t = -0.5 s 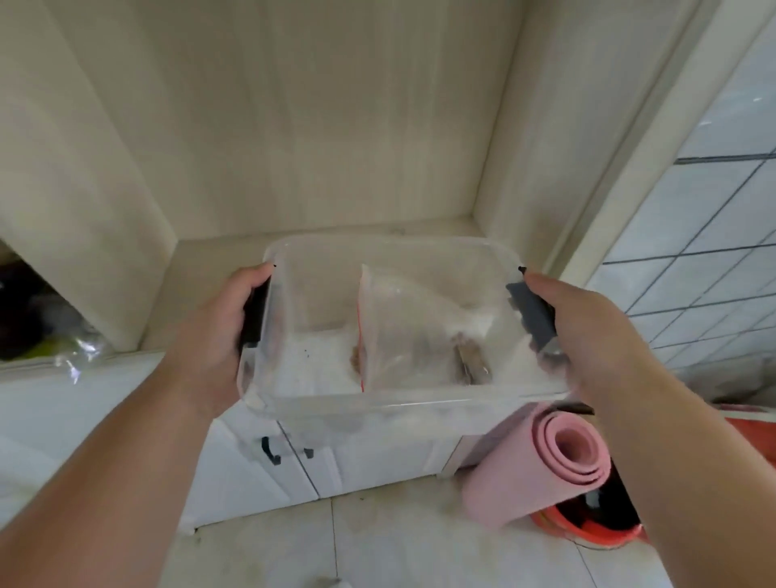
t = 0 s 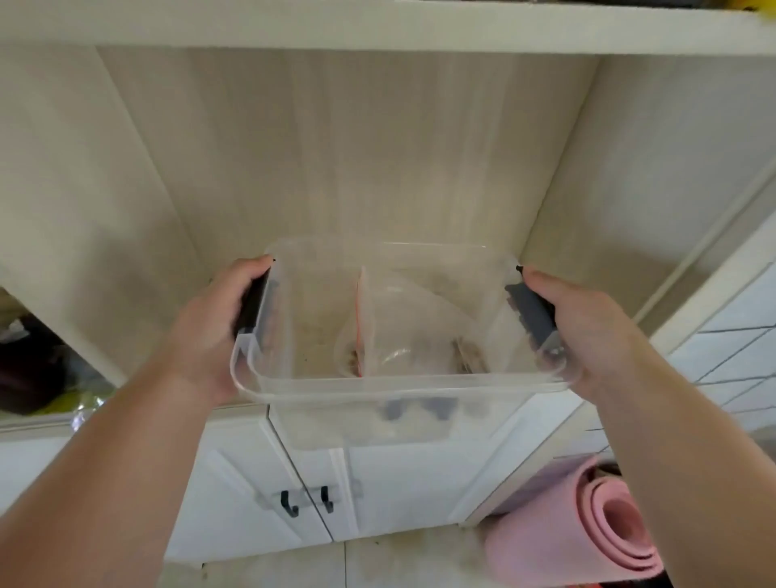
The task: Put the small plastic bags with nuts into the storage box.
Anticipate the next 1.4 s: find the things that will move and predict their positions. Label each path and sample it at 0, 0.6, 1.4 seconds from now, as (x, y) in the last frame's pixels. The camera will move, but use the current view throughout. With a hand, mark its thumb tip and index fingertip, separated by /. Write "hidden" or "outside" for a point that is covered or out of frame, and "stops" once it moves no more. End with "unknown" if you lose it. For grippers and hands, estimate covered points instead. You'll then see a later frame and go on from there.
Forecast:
clear plastic storage box with black latches: (398, 339) (388, 289) (385, 276)
left hand: (277, 261)/(279, 291) (283, 229)/(291, 254) (225, 222)/(248, 245)
right hand: (519, 272)/(507, 303) (481, 209)/(469, 248) (502, 193)/(500, 197)

